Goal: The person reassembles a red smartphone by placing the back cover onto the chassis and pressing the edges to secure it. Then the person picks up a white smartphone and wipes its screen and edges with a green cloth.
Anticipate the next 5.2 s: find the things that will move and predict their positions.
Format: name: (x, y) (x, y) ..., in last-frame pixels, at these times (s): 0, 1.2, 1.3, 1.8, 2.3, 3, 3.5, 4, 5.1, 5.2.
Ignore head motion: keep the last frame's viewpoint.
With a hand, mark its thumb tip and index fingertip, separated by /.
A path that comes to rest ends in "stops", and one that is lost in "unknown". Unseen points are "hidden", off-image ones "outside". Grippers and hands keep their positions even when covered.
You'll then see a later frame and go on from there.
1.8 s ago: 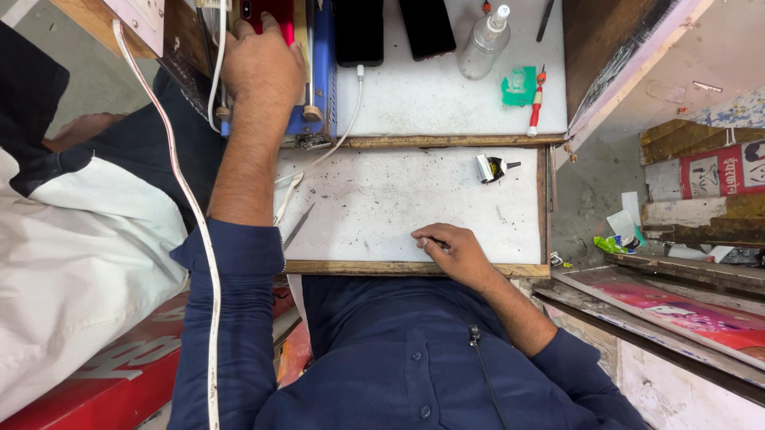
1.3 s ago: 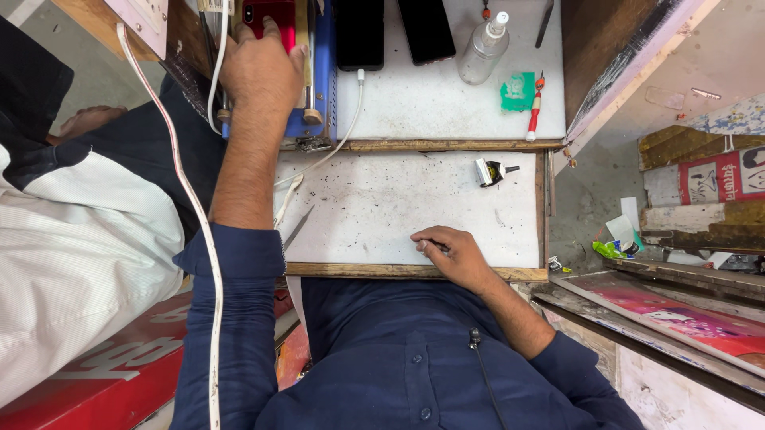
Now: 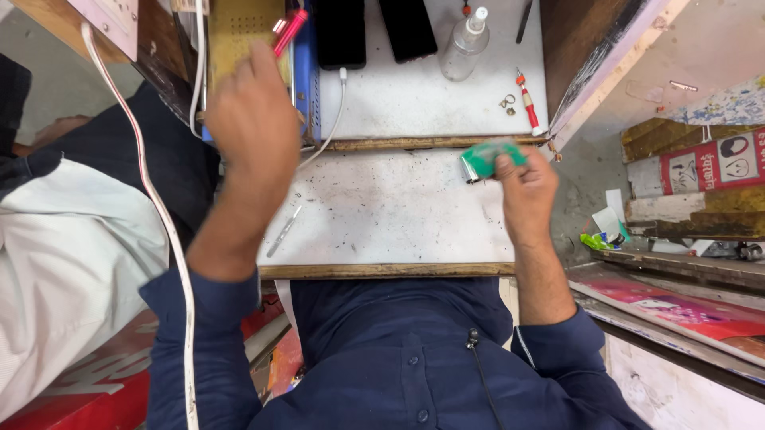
red smartphone with white front: (285, 38) (393, 212) (397, 213) (406, 214) stops
thin green plastic sheet: (493, 158) (344, 206) (344, 202) (341, 202) (362, 184) stops
left hand: (264, 68)/(255, 59) (331, 206)/(330, 200) (335, 203)/(332, 198) (346, 201)/(348, 192) (365, 191)/(360, 177) (365, 193)/(360, 185) stops
right hand: (500, 154)/(497, 152) (405, 245)/(387, 191) (414, 242)/(391, 193) (422, 246)/(429, 192) (429, 248)/(441, 196) stops

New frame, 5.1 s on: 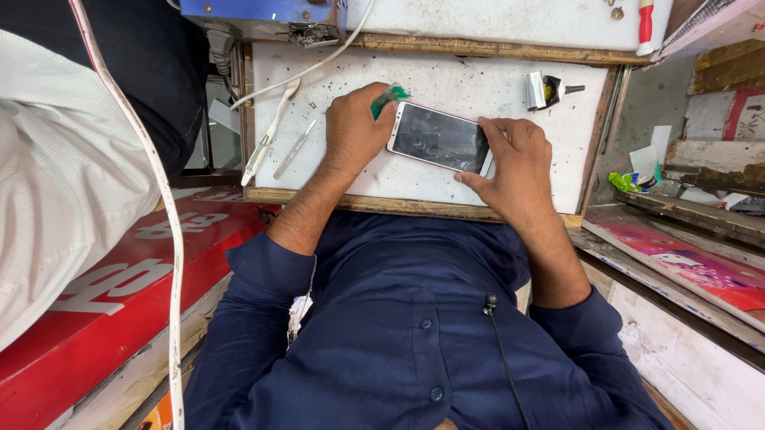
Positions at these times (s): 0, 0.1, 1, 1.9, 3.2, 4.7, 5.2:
red smartphone with white front: (440, 139) (439, 138) (441, 140) (435, 149) (439, 117) stops
thin green plastic sheet: (387, 99) (388, 99) (389, 88) (384, 118) (390, 104) (388, 94) (387, 101)
left hand: (394, 105)/(392, 92) (394, 104)/(392, 92) (395, 98)/(392, 90) (400, 125)/(400, 114) (411, 99)/(412, 88) (380, 94)/(373, 94) (410, 90)/(407, 78)
right hand: (458, 181)/(483, 121) (458, 181)/(483, 122) (458, 183)/(483, 122) (453, 172)/(459, 148) (448, 112)/(455, 92) stops

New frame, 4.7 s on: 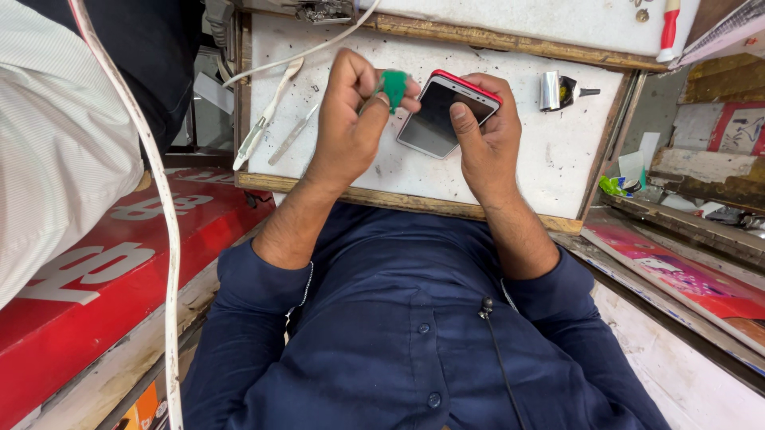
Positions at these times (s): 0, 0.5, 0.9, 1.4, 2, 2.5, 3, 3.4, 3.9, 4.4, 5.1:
red smartphone with white front: (445, 115) (445, 114) (444, 114) (444, 114) (440, 114) (465, 99) (467, 105) (466, 106) (466, 103) stops
thin green plastic sheet: (393, 87) (393, 95) (399, 91) hidden hidden (385, 123) hidden hidden hidden hidden hidden
left hand: (386, 87)/(377, 86) (417, 85)/(415, 72) (418, 82)/(418, 69) (420, 81)/(417, 70) (419, 70)/(416, 64) (394, 120)/(390, 112) (409, 119)/(402, 113) (406, 120)/(401, 114) (406, 117)/(401, 110) stops
right hand: (455, 106)/(467, 83) (451, 108)/(463, 86) (448, 109)/(461, 84) (441, 113)/(459, 87) (440, 113)/(457, 86) (508, 83)/(511, 57) (504, 100)/(511, 71) (504, 100)/(509, 74) (502, 98)/(507, 72) (501, 96)/(504, 70) (497, 93)/(500, 67)

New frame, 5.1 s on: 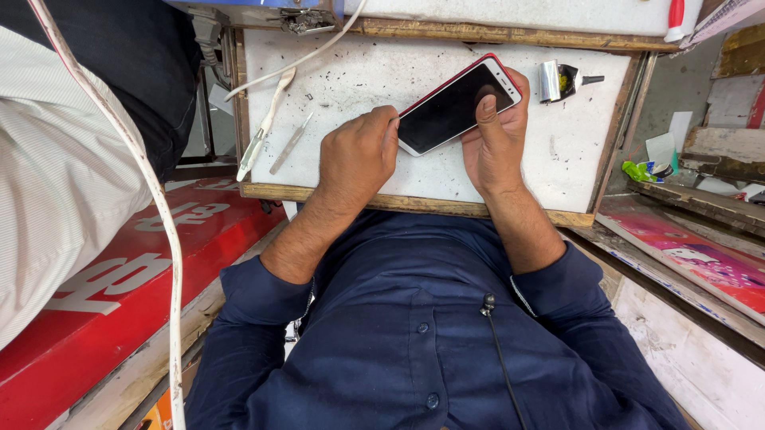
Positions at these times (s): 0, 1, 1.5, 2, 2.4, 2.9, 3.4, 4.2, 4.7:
red smartphone with white front: (458, 105) (458, 101) (456, 100) (456, 100) (459, 95) (448, 102) (452, 98) (440, 103) (442, 104)
left hand: (398, 123)/(392, 116) (401, 108)/(396, 102) (403, 104)/(400, 100) (425, 89)/(422, 88) (446, 70)/(438, 74) (400, 103)/(397, 102) (435, 69)/(429, 71) (384, 118)/(383, 110) (389, 114)/(384, 112)
right hand: (489, 99)/(494, 71) (484, 95)/(487, 78) (481, 92)/(484, 78) (476, 96)/(482, 78) (474, 95)/(480, 74) (471, 91)/(477, 72) (465, 93)/(471, 74) stops

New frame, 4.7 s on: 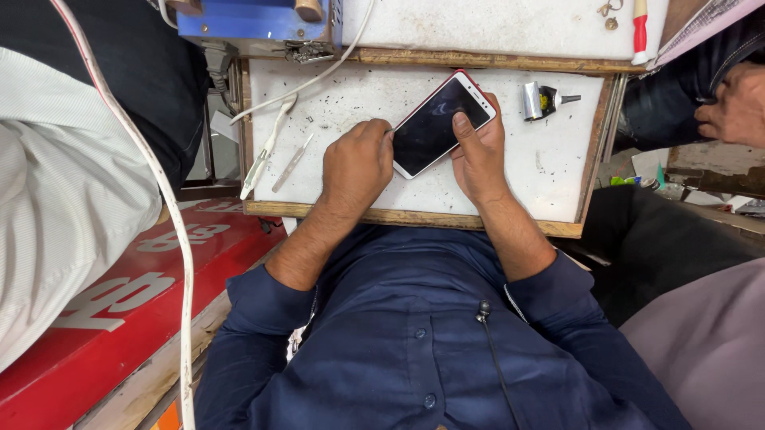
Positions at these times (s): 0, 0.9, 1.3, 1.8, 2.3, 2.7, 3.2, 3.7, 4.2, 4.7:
left hand: (390, 135)/(385, 133) (395, 136)/(390, 140) (405, 121)/(399, 127) (436, 87)/(430, 87) (421, 101)/(411, 101) (387, 138)/(381, 141) (424, 95)/(417, 100) (389, 138)/(383, 141) (398, 122)/(394, 126) (412, 106)/(406, 108)
right hand: (461, 114)/(464, 95) (459, 114)/(461, 96) (456, 112)/(460, 92) (453, 114)/(459, 94) (451, 116)/(455, 97) (452, 115)/(454, 97) (449, 116)/(452, 97) stops

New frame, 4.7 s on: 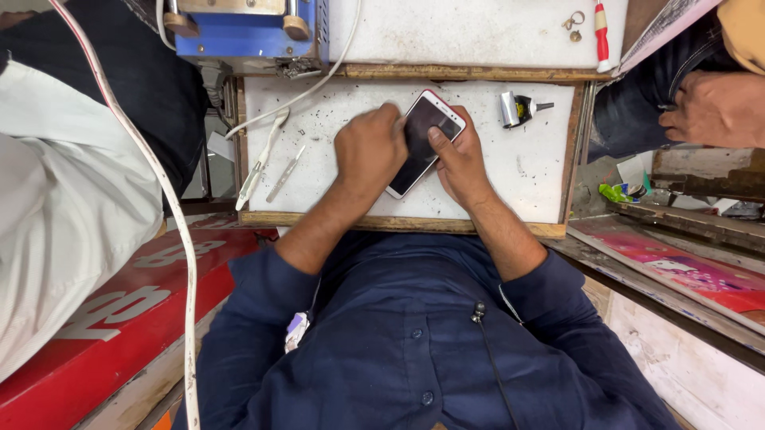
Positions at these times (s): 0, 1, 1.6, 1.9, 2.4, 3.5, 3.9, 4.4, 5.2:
thin green plastic sheet: hidden hidden (370, 167) (360, 176) (341, 182) (344, 180) (366, 194) (382, 210) (381, 193)
left hand: (402, 120)/(396, 122) (420, 92)/(412, 93) (376, 167)/(369, 169) (372, 174)/(364, 175) (361, 174)/(351, 174) (350, 175)/(353, 166) (373, 188)/(373, 180) (388, 205)/(385, 196) (386, 197)/(377, 192)
right hand: (433, 129)/(435, 112) (431, 129)/(431, 108) (433, 131)/(433, 117) (441, 127)/(441, 113) (409, 129)/(407, 99) (406, 176)/(382, 138) (383, 192)/(384, 177) (409, 198)/(409, 194) (414, 197)/(415, 197)

